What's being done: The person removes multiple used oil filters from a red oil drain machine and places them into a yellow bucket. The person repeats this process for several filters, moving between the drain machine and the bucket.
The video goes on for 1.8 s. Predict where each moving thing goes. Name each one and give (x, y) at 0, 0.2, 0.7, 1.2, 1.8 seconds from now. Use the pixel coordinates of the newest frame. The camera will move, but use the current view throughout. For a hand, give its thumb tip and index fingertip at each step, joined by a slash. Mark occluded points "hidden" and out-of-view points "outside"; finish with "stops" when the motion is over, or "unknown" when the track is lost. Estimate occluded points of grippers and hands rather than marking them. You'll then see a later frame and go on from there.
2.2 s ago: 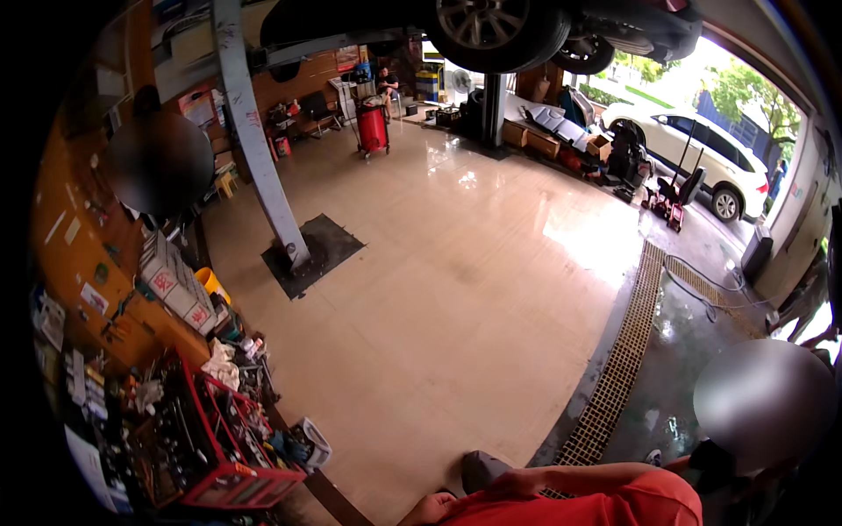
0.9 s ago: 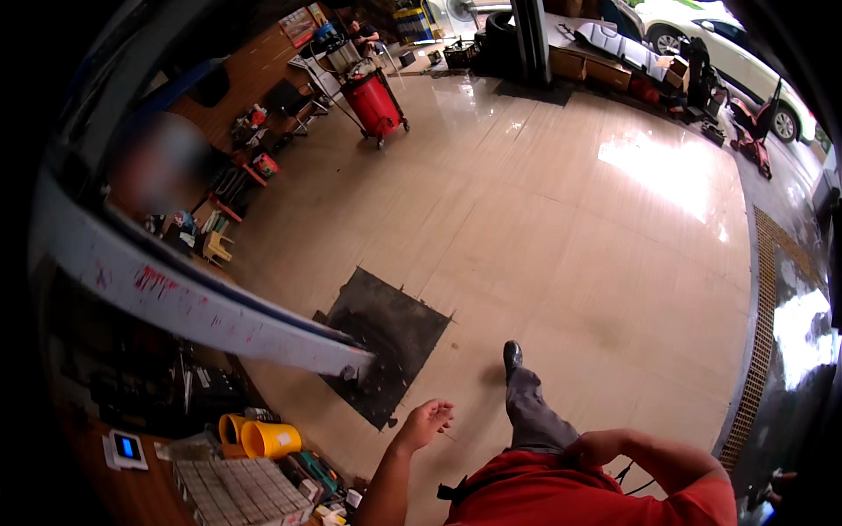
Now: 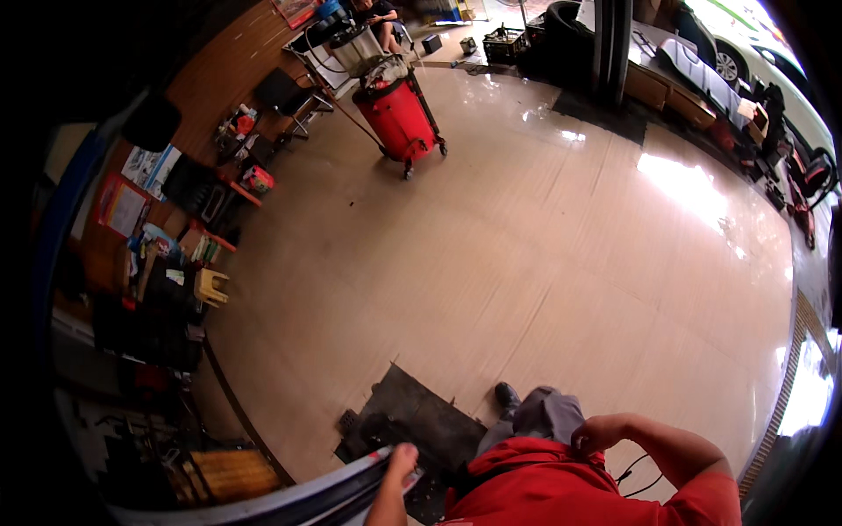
left hand: (417, 449)/(417, 451) (372, 334)/(370, 333) (396, 339)/(396, 345) (361, 253)/(360, 260) (354, 189)/(355, 195)
right hand: (583, 456)/(577, 452) (558, 386)/(553, 387) (479, 214)/(481, 221) (433, 155)/(431, 162) (398, 140)/(398, 144)

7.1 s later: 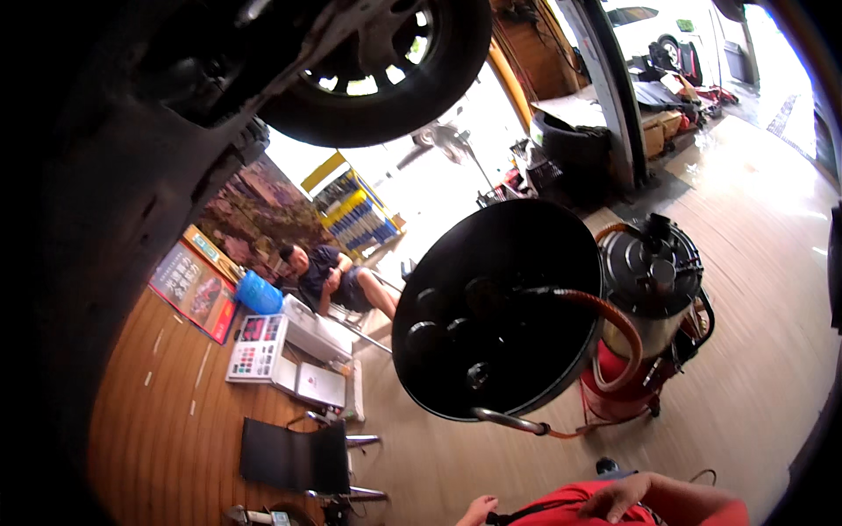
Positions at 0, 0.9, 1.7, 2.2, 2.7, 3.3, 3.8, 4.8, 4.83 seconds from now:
right hand: (612, 523)/(576, 525) (589, 525)/outside outside outside outside (612, 513)/(586, 513) (602, 521)/(579, 523) (631, 476)/(627, 462) (634, 462)/(633, 450)

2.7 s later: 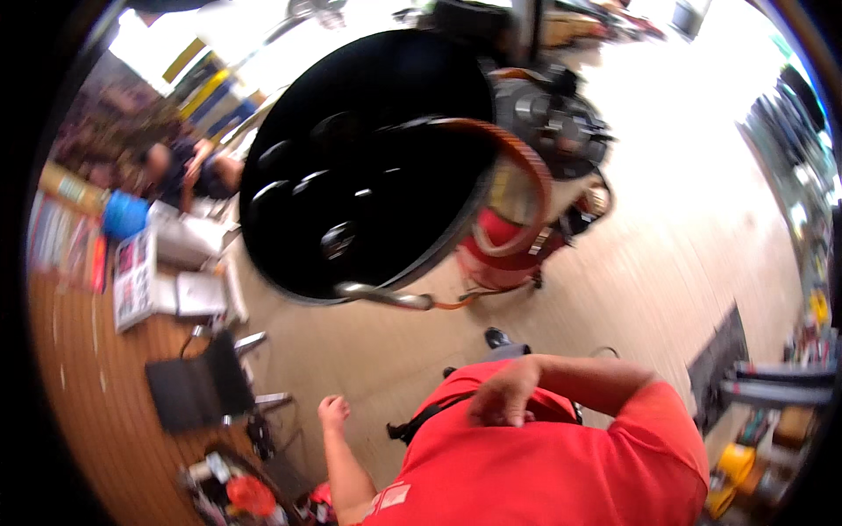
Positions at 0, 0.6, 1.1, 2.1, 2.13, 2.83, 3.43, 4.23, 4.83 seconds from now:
dark round oil filter: (337, 134) (337, 134) (337, 134) (337, 134) (337, 134) (336, 142) (364, 111) (346, 115) (348, 159)
left hand: (341, 398)/(341, 397) (364, 414)/(364, 415) (214, 304)/(214, 301) (260, 175)/(260, 137) (254, 175)/(251, 139) (361, 442)/(350, 440) unknown
right hand: (524, 428)/(490, 433) (536, 405)/(502, 405) (527, 416)/(497, 416) (561, 367)/(553, 350) (566, 352)/(564, 336) (354, 165)/(317, 141) (399, 104)/(376, 93) (354, 117)/(356, 101) (349, 153)/(342, 140)

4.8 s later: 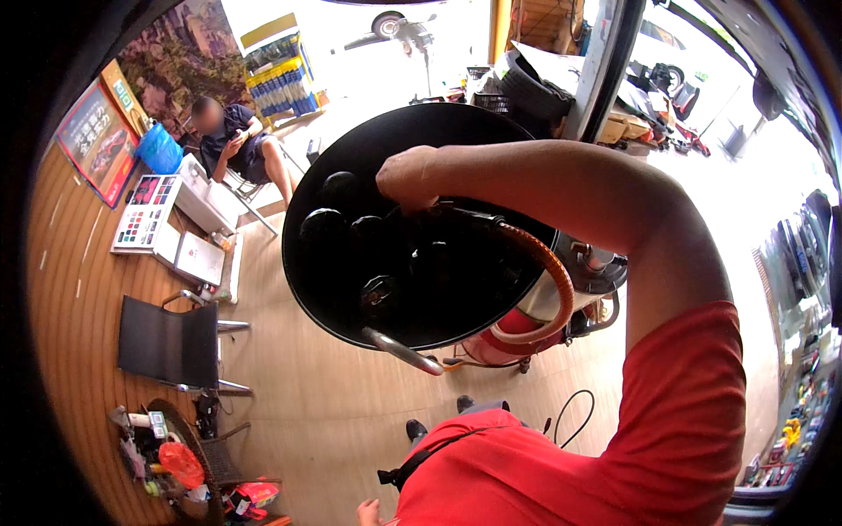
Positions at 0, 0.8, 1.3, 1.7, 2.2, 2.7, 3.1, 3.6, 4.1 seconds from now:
dark round oil filter: (410, 213) (412, 214) hidden hidden hidden hidden hidden (409, 169) (464, 110)
right hand: (413, 209)/(411, 193) (416, 205)/(410, 197) (391, 254)/(387, 220) (383, 223)/(394, 201) (391, 192)/(407, 160) (423, 208)/(409, 207) (413, 220)/(396, 217) (433, 184)/(403, 154) (468, 121)/(468, 91)

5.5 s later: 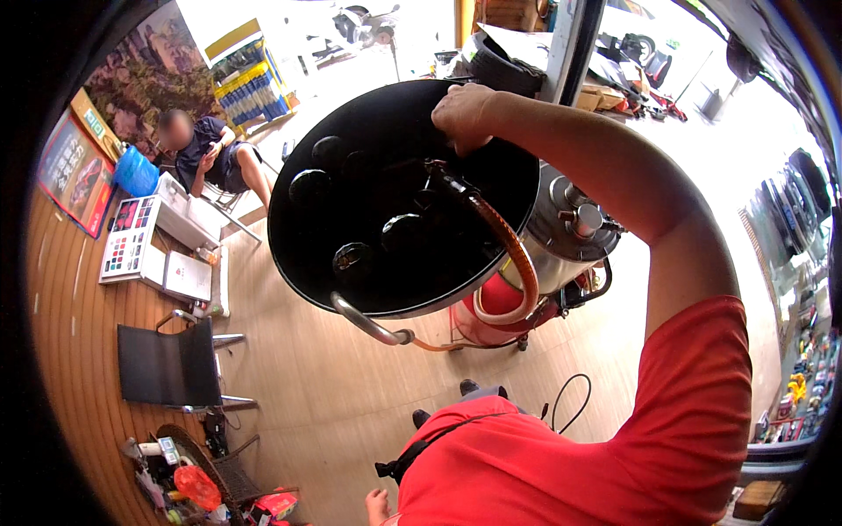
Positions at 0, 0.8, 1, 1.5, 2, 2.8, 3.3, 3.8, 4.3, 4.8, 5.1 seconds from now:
black oil filter with white print: (353, 260) (353, 260) (353, 260) (353, 260) (353, 260) (353, 260) (338, 268) (371, 207) (417, 186) (501, 149) (500, 147)
dark oil filter with metal base: (404, 234) (404, 234) (399, 241) (397, 243) (391, 200) (397, 264) (401, 263) (406, 262) (406, 262) (435, 254) (435, 257)
left hand: (388, 489)/(379, 486) (389, 487)/(382, 485) (391, 486)/(383, 483) (394, 489)/(386, 487) (394, 488)/(386, 485) (392, 489)/(384, 487) (392, 488)/(384, 485) (380, 484)/(372, 481) (292, 404)/(290, 399) (406, 275)/(424, 237) (415, 279)/(423, 230)
right hand: (464, 148)/(459, 129) (414, 208)/(394, 182) (434, 251)/(412, 225) (432, 260)/(411, 224) (419, 225)/(408, 174) (406, 291)/(405, 246) (368, 267)/(350, 242) (403, 216)/(387, 161) (449, 207)/(435, 148) (507, 180)/(518, 130) (508, 177)/(516, 133)

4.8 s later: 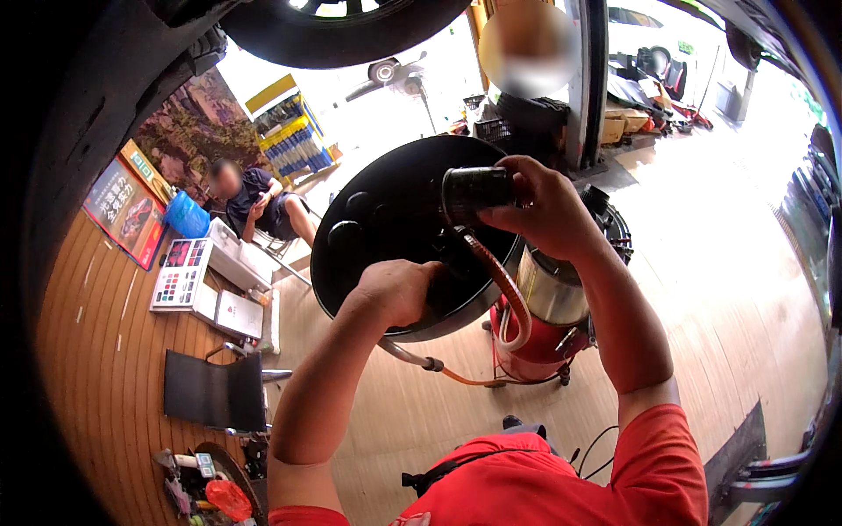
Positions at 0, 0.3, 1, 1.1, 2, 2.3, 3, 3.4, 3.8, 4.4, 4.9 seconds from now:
black oil filter with white print: (478, 193) (481, 192) (458, 171) (441, 174) (422, 168) (457, 235) (716, 488) (733, 516) hidden hidden hidden
dark oil filter with metal base: (445, 287) (445, 289) (312, 291) (307, 289) (331, 260) (493, 363) (657, 444) (722, 491) hidden hidden hidden
left hand: (422, 305)/(438, 273) (430, 308)/(437, 267) (306, 329)/(293, 287) (295, 331)/(291, 285) (306, 285)/(335, 254) (332, 379)/(391, 289) (653, 449)/(661, 443) (716, 492)/(716, 494) unknown
right hand: (487, 218)/(499, 174) (492, 215)/(502, 176) (471, 182)/(470, 172) (455, 186)/(454, 180) (427, 169)/(430, 182) (427, 300)/(449, 246) (707, 509)/(721, 482) outside/(733, 519) unknown

